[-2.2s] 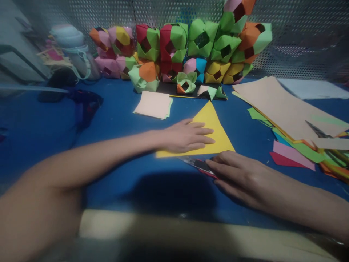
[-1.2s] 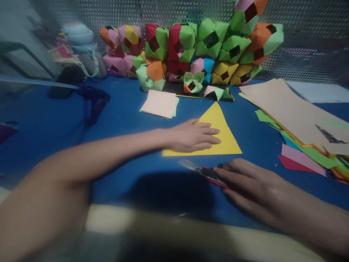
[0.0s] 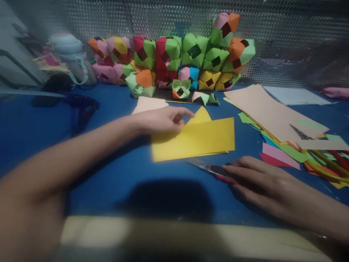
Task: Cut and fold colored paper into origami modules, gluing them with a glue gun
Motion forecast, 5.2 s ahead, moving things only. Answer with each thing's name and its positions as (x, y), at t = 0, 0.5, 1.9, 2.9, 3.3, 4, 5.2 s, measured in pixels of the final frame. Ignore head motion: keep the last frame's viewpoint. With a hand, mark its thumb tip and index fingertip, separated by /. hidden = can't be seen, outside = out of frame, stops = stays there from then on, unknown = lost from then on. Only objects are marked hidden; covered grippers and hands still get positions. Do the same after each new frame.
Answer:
red and black utility knife: (219, 172) (231, 164) (195, 169) (188, 169) (184, 178) (248, 116) (272, 124)
yellow rectangular paper strip: (194, 140) (200, 133) (193, 145) (193, 145) (193, 145) (193, 145) (246, 93)
left hand: (180, 132)/(194, 118) (183, 128)/(196, 116) (192, 144)/(199, 140) (193, 144)/(200, 139) (192, 144)/(199, 139) (188, 140)/(191, 124) (184, 101)/(177, 113)
right hand: (236, 186)/(217, 172) (240, 177)/(226, 163) (205, 179)/(192, 171) (198, 181)/(183, 170) (199, 189)/(180, 179) (249, 121)/(246, 119) (275, 105)/(277, 103)

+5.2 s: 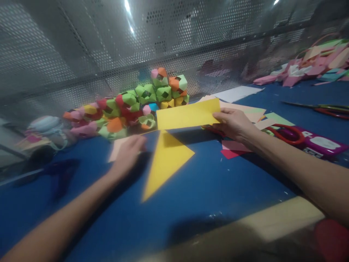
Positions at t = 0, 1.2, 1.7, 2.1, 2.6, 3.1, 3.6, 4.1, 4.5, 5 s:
large yellow folded paper triangle: (166, 160) (136, 159) (132, 163) (131, 156) stops
yellow rectangular paper strip: (188, 115) (187, 117) (182, 147) (184, 151) (188, 149) (205, 155) (211, 173) (209, 183) (211, 176) (216, 183)
left hand: (144, 138)/(146, 147) (138, 146)/(144, 138) (166, 141)/(167, 138) (177, 147)/(177, 143) (178, 150)/(179, 144) (174, 147)/(173, 145) (174, 150)/(173, 150) (169, 146)/(172, 147) (169, 144)/(169, 144) (172, 154)/(172, 157)
right hand: (211, 115)/(211, 114) (211, 116)/(212, 115) (197, 136)/(195, 133) (195, 127)/(196, 128) (195, 141)/(190, 136) (206, 144)/(199, 145) (192, 144)/(193, 147) (190, 149)/(185, 152) (190, 147)/(189, 149) (187, 146)/(187, 149)

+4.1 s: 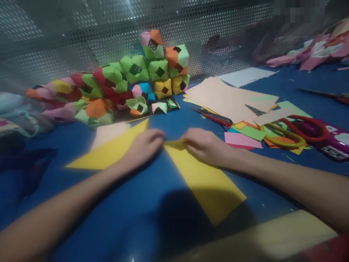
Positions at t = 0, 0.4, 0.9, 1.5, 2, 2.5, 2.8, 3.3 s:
yellow rectangular paper strip: (204, 180) (207, 172) (211, 180) (212, 186) (212, 186) (212, 188) stops
left hand: (161, 138)/(165, 138) (161, 135)/(162, 134) (165, 146)/(164, 150) (164, 148)/(166, 150) (163, 149)/(166, 151) stops
right hand: (186, 141)/(180, 145) (186, 139)/(185, 141) (183, 138)/(182, 142) (185, 162)/(180, 165) (183, 165)/(179, 170) (184, 167)/(180, 172) (184, 169)/(180, 173) (186, 170)/(181, 174)

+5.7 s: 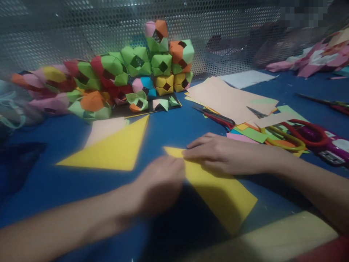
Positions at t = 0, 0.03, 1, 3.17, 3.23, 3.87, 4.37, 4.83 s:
yellow rectangular paper strip: (215, 187) (215, 187) (217, 189) (215, 185) (216, 185) (192, 112) (185, 99) (178, 152)
left hand: (176, 176)/(180, 177) (176, 176)/(180, 177) (180, 180)/(180, 170) (172, 155)/(164, 154) (175, 151)/(170, 149) (170, 124)/(166, 121) (184, 129)/(180, 117) (167, 155)/(170, 155)
right hand: (198, 159)/(184, 162) (200, 158)/(185, 160) (193, 153)/(178, 155) (217, 153)/(220, 164) (217, 147)/(214, 157) (233, 85)/(229, 76) (197, 129)/(188, 133) (190, 151)/(189, 153)

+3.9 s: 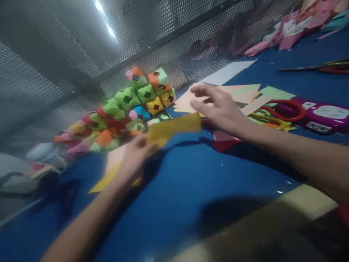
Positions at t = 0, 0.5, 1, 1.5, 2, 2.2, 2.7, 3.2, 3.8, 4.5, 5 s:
red and black utility knife: (208, 124) (208, 124) (208, 124) (208, 124) (208, 124) (208, 124) (208, 124) (208, 124) (208, 124) (208, 124) (202, 119)
yellow rectangular paper strip: (173, 127) (162, 121) (174, 161) (174, 140) (169, 141) (168, 141) (169, 142) (169, 143) (170, 146) stops
left hand: (158, 142)/(156, 140) (166, 144)/(164, 134) (165, 167)/(169, 166) (166, 152)/(167, 157) (165, 157)/(165, 162) (165, 158)/(163, 163) (165, 159)/(161, 155) (166, 161)/(161, 163) (171, 162)/(176, 160) (160, 168)/(162, 173) (172, 148)/(169, 138)
right hand: (191, 102)/(188, 94) (176, 141)/(173, 146) (185, 158)/(185, 160) (180, 155)/(180, 159) (181, 154)/(188, 159) (182, 152)/(190, 157) (183, 153)/(189, 156) (183, 151)/(189, 156) (183, 153)/(180, 156) (192, 157)/(193, 162) (201, 122)/(202, 120)

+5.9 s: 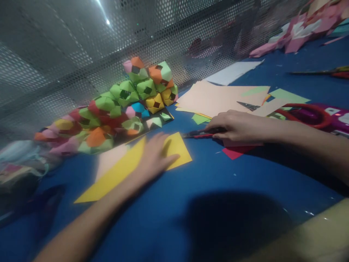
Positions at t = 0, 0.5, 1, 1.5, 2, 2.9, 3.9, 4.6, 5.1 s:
red and black utility knife: (207, 134) (201, 135) (211, 148) (213, 142) (213, 142) (217, 145) (218, 152) stops
left hand: (178, 155)/(170, 137) (176, 155)/(163, 127) (172, 150)/(162, 131) (165, 152)/(159, 135) (183, 165)/(188, 158) (185, 164)/(188, 158) (178, 163)/(184, 161) (179, 164)/(183, 161) (182, 166)/(189, 161)
right hand: (213, 135)/(205, 136) (207, 137)/(199, 136) (224, 150)/(216, 149) (224, 142)/(214, 141) (222, 145)/(212, 143) (229, 148)/(217, 147) (231, 155)/(218, 154) stops

